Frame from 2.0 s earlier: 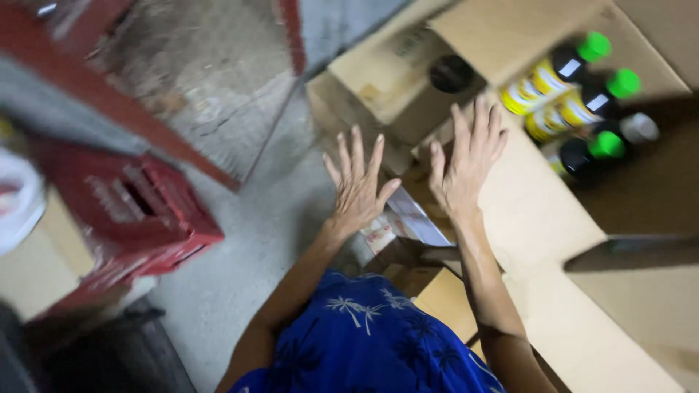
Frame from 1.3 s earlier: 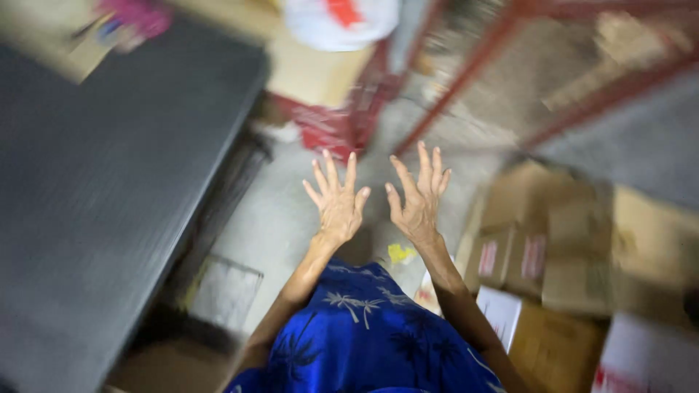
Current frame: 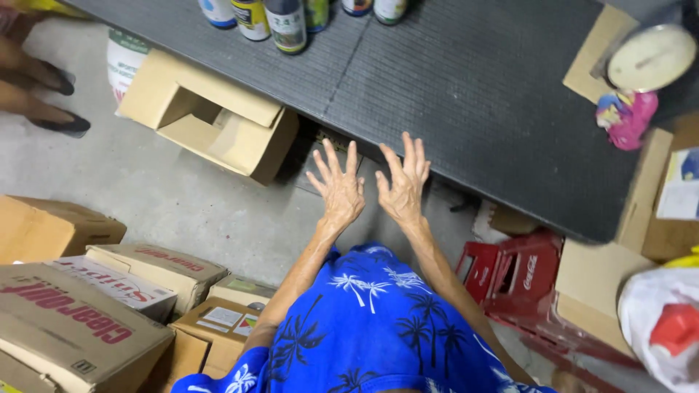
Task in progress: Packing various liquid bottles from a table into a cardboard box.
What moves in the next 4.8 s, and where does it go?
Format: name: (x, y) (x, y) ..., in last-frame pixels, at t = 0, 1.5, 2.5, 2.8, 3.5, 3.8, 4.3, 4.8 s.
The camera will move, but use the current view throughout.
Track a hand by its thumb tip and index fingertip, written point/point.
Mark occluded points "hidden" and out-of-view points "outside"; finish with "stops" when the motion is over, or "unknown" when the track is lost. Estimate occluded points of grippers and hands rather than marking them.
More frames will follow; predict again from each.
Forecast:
dark bottle with pale pink cap: (293, 199) hidden (402, 152) (436, 264) outside outside outside outside
left hand: (362, 181)/(350, 145) (273, 79)/(287, 81) (404, 159)/(412, 167) (431, 258)/(433, 269) outside outside outside outside
right hand: (378, 175)/(382, 147) (279, 7)/outside (399, 146)/(431, 137) (430, 269)/(470, 281) outside outside outside outside

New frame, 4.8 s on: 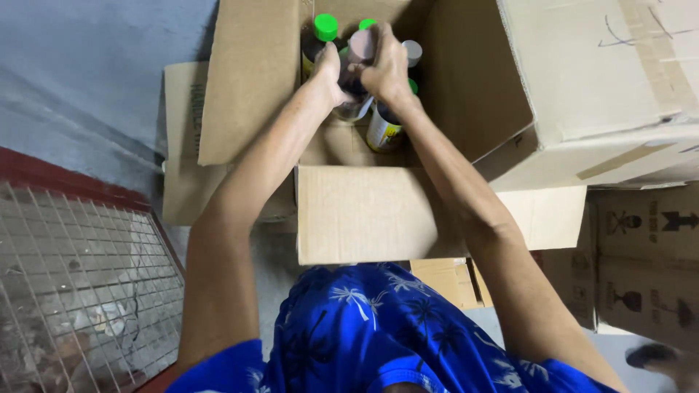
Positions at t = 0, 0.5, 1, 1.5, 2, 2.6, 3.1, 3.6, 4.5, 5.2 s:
dark bottle with pale pink cap: (356, 79) (357, 112) (362, 106) (362, 106) (362, 106) (362, 106) hidden hidden hidden hidden
left hand: (330, 41)/(356, 55) (363, 66)/(374, 83) (371, 38)/(362, 37) (331, 164)/(290, 125) (286, 224)/(213, 212) (264, 303)/(205, 334) outside outside outside outside
right hand: (350, 64)/(371, 29) (365, 95)/(373, 66) (375, 67)/(376, 33) (302, 125)/(302, 73) (283, 181)/(266, 137) (273, 227)/(258, 202) outside outside outside outside

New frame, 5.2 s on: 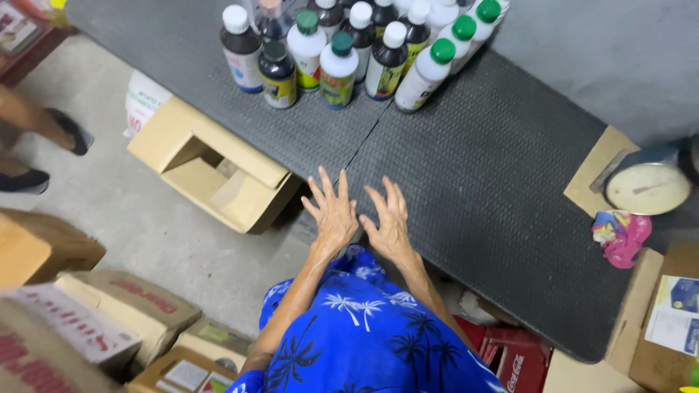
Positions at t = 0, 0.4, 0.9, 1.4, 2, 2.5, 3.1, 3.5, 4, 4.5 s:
white bottle with dark teal cap: (339, 72) (339, 72) (339, 72) (335, 88) (375, 176) (413, 323) outside outside outside outside
left hand: (354, 204)/(340, 173) (361, 179)/(343, 150) (339, 139)/(330, 133) (306, 129)/(313, 132) (377, 167)/(390, 172) (427, 320)/(426, 339) outside outside outside outside
right hand: (362, 219)/(369, 188) (373, 178)/(378, 147) (339, 79)/(356, 36) (334, 75)/(348, 47) (388, 162)/(416, 142) (430, 351)/(471, 363) outside outside unknown

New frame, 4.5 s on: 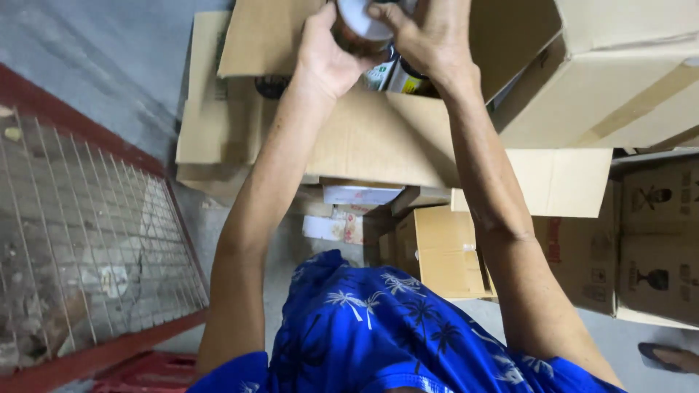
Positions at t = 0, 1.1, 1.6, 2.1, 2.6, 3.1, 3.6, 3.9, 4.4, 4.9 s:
white bottle with dark teal cap: (365, 22) (350, 69) (346, 35) (346, 35) (346, 35) hidden hidden hidden hidden hidden
left hand: (336, 1)/(362, 2) outside (331, 36)/outside (278, 138)/(233, 114) (269, 203)/(220, 203) (256, 352)/outside outside outside outside outside
right hand: (374, 2)/outside (355, 33)/(362, 11) (340, 26)/outside (296, 106)/(287, 68) (267, 177)/(249, 152) (250, 343)/(201, 344) outside outside outside outside

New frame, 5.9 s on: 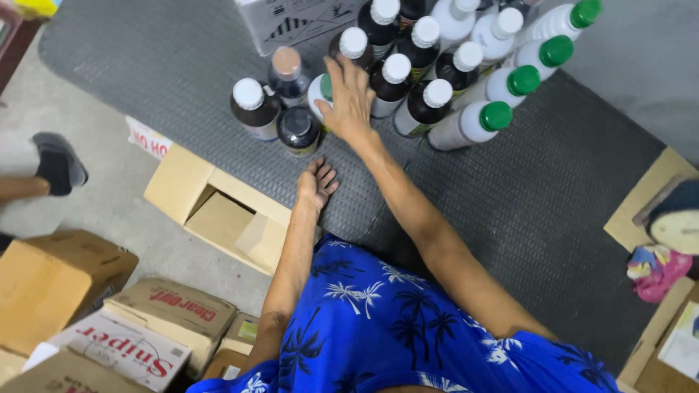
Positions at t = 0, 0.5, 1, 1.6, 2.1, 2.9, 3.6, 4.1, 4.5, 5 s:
white bottle with muted green cap and yellow-green label: (322, 96) (361, 143) (402, 168) (412, 187) (452, 267) outside outside outside outside outside
left hand: (314, 162)/(323, 157) (340, 146)/(361, 147) (379, 168)/(393, 177) (381, 174)/(397, 176) (436, 245)/(447, 248) outside outside outside outside outside
right hand: (318, 106)/(326, 63) (364, 152)/(379, 124) (402, 172)/(426, 148) (428, 200)/(459, 184) (474, 302)/(505, 289) outside outside outside outside outside

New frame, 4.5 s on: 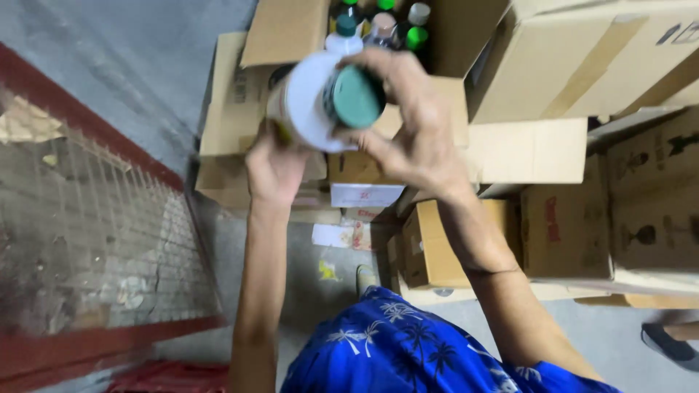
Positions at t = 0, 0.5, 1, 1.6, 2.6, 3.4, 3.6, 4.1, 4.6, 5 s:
white bottle with muted green cap and yellow-green label: (322, 102) (379, 8) (353, 47) (355, 80) (342, 58) (342, 58) (342, 58) (342, 58) hidden hidden
left hand: (268, 128)/(282, 100) (333, 14)/(343, 7) (350, 52)/(344, 19) (343, 69)/(345, 38) (353, 69)/(344, 41) (339, 144)/(315, 117) (326, 178)/(290, 162) (275, 303)/(231, 318) outside outside
right hand: (334, 133)/(356, 62) outside (350, 39)/(360, 12) (357, 85)/(342, 43) (357, 38)/(355, 6) (338, 90)/(329, 65) (335, 81)/(332, 65) (274, 289)/(250, 277) outside outside

